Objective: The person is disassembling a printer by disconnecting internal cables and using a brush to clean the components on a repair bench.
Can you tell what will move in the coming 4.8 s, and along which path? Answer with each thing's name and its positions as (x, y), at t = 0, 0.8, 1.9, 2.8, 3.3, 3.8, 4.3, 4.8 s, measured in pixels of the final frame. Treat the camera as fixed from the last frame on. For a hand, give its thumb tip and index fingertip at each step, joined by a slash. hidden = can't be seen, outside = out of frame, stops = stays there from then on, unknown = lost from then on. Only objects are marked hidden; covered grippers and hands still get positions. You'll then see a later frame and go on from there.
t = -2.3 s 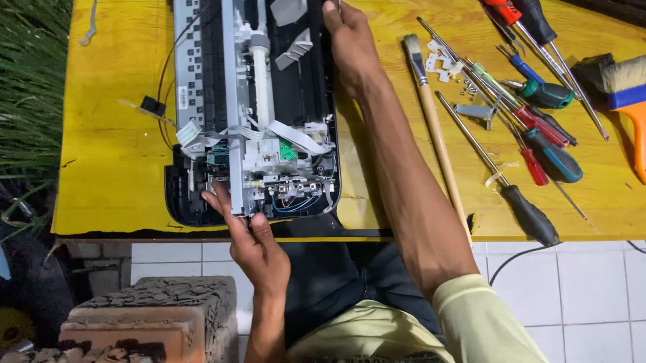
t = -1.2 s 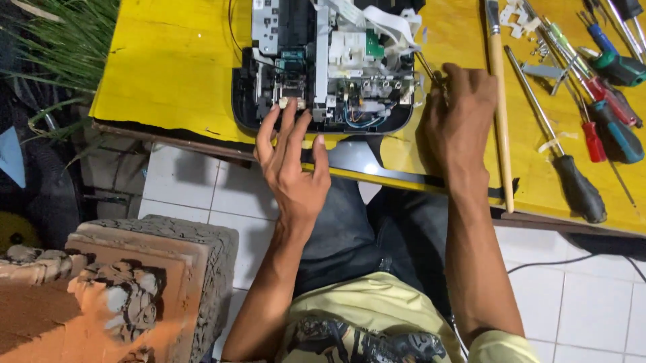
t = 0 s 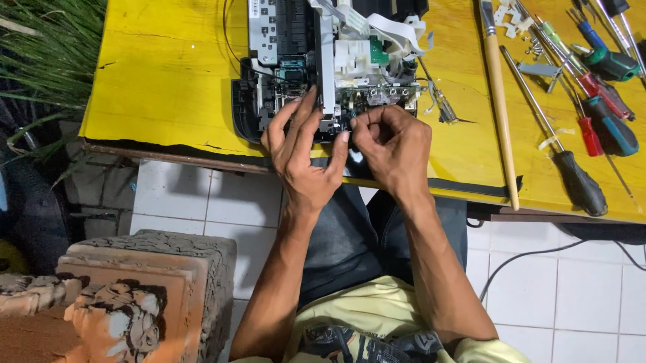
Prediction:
blue and white wire with white connector: (353, 119) (381, 132) (412, 137) hidden hidden hidden hidden hidden
left hand: (343, 130)/(329, 108) (336, 132)/(317, 107) (385, 125)/(402, 126) (350, 176)/(353, 164) (349, 148)/(336, 132) (340, 158)/(331, 145) (326, 122)/(320, 107) (337, 134)/(331, 124)
right hand: (356, 121)/(356, 126) (369, 150)/(374, 151) (427, 132)/(418, 136) (363, 121)/(362, 120) (367, 132)/(371, 135) (372, 136)/(369, 131) (371, 112)/(359, 128) (371, 123)/(363, 135)

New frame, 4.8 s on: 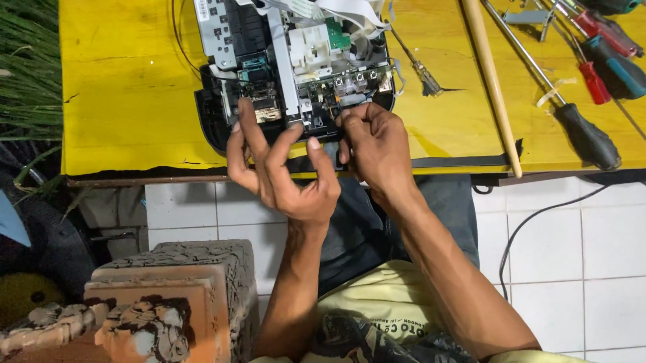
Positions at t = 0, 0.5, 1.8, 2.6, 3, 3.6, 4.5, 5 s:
left hand: (305, 137)/(297, 127) (325, 120)/(323, 110) (325, 127)/(327, 112) (381, 149)/(377, 116) (372, 148)/(352, 111) (386, 167)/(383, 165) (362, 200)/(324, 153) (319, 133)/(297, 119)
right hand: (347, 113)/(341, 128) (337, 120)/(355, 136) (353, 129)/(354, 124) (411, 118)/(394, 114) (431, 125)/(425, 108) (342, 133)/(341, 120) (338, 120)/(332, 124) (337, 118)/(344, 117)

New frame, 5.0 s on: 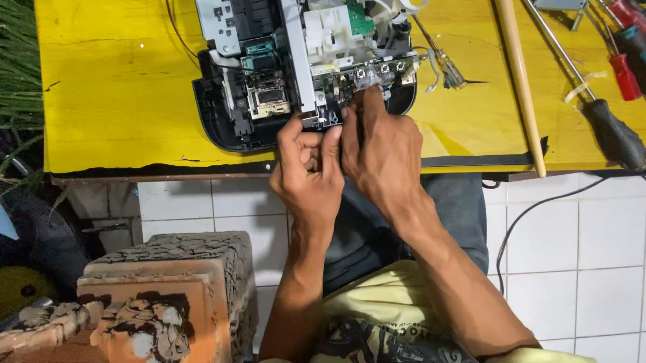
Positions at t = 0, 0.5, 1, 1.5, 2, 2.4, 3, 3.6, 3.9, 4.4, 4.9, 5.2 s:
blue and white wire with white connector: hidden hidden hidden hidden hidden hidden hidden (381, 110) (398, 113) (395, 118) (393, 122) (411, 117)
thin blue wire with orange connector: hidden hidden hidden hidden hidden hidden hidden hidden (381, 137) (385, 125) (390, 112) (390, 112)
left hand: (328, 130)/(304, 114) (328, 127)/(305, 120) (329, 129)/(304, 120) (327, 127)/(303, 120) (326, 127)/(306, 122) (328, 127)/(305, 122) (331, 129)/(304, 118) (354, 168)/(347, 151) (363, 158)/(360, 139) (371, 152)/(378, 144) (448, 178)/(448, 168) (374, 132)/(382, 101)
right hand: (348, 113)/(355, 111) (349, 116)/(349, 121) (357, 115)/(343, 113) (351, 107)/(350, 113) (349, 111)/(348, 122) (350, 111)/(351, 122) (351, 121)/(350, 120) (404, 101)/(404, 103) (422, 96)/(423, 98) (380, 128)/(375, 132) (400, 134)/(399, 145) (418, 119)/(411, 138)

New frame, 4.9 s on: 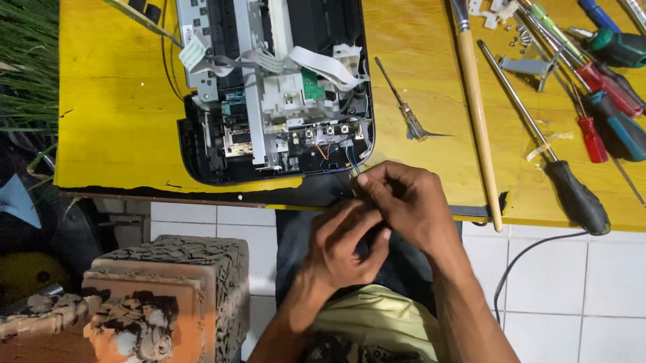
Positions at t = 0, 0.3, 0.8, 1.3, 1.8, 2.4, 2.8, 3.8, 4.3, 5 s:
blue and white wire with white connector: (354, 166) (371, 164) (369, 151) (365, 142) (355, 156) (363, 160) (354, 164) (335, 154) (349, 162) (346, 172)
thin blue wire with orange connector: (338, 169) (338, 169) (338, 169) (338, 169) (342, 167) (346, 165) (326, 173) (328, 185) (330, 170) (333, 183)
left hand: (392, 228)/(393, 218) (323, 181)/(330, 155) (318, 183)/(320, 166) (321, 187)/(323, 165) (324, 187)/(324, 164) (336, 174)/(344, 166) (312, 176)/(316, 170) (329, 194)/(333, 189) (330, 181)/(337, 174) (325, 192)/(326, 184)
right hand: (360, 179)/(360, 188) (377, 166)/(371, 183) (386, 156)/(381, 159) (369, 149)/(359, 150) (371, 167)/(362, 167) (370, 174)/(377, 185) (336, 181)/(360, 190) (339, 173)/(333, 164) (362, 175)/(354, 169) (365, 189)/(349, 195)

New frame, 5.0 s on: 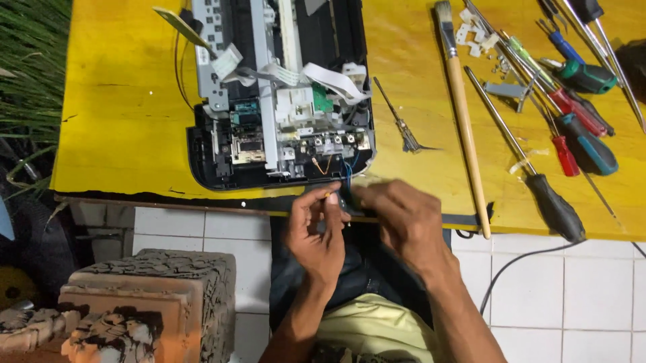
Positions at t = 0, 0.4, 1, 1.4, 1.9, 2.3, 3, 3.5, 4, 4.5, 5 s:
blue and white wire with white connector: (351, 177) (349, 174) (361, 200) (357, 161) (358, 166) (360, 165) (367, 161) (383, 160) (384, 171) (379, 155) (400, 108)
thin blue wire with orange connector: (338, 188) (337, 181) (349, 171) (368, 189) hidden hidden hidden hidden (370, 174) (368, 176) (383, 165)
left hand: (329, 197)/(330, 189) (334, 195)/(329, 167) (340, 190)/(351, 172) (366, 196)/(369, 182) (331, 189)/(336, 169) (349, 197)/(345, 163) (369, 212)/(351, 163) (384, 219)/(363, 164) (370, 208)/(358, 160) (357, 209)/(363, 171) (363, 212)/(360, 172)
right hand: (369, 193)/(354, 200) (369, 193)/(355, 196) (406, 180)/(389, 173) (359, 170)/(363, 194) (359, 184)/(363, 189) (359, 187)/(367, 193) (368, 172)/(374, 175) (400, 158)/(397, 174) (395, 197)/(393, 184) (382, 162)/(382, 167) (459, 98)/(440, 115)

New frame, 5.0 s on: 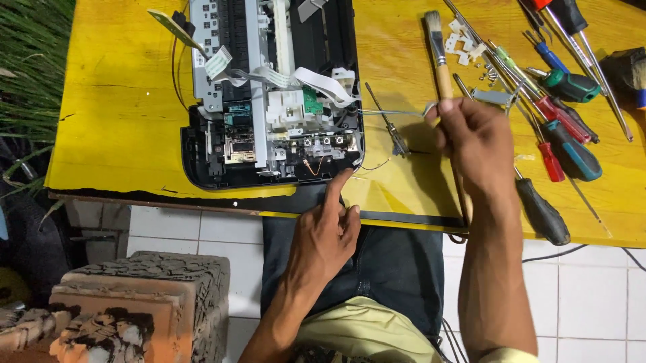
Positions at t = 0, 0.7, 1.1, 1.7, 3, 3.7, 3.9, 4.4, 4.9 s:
blue and white wire with white connector: (392, 112) (364, 136) stops
left hand: (354, 212)/(352, 173) (334, 215)/(337, 194) (338, 207)/(336, 172) (340, 214)/(338, 171) (335, 171)/(341, 180) (305, 189)/(311, 181) (299, 189)/(309, 162) (306, 188)/(314, 170) (308, 182)/(308, 176)
right hand: (447, 102)/(429, 118) (440, 130)/(439, 117) (371, 174)/(364, 165) (345, 180)/(345, 180) (361, 167)/(368, 165) (368, 157)/(368, 160) (365, 145)/(375, 150) (345, 184)/(346, 187) (356, 173)/(356, 163)

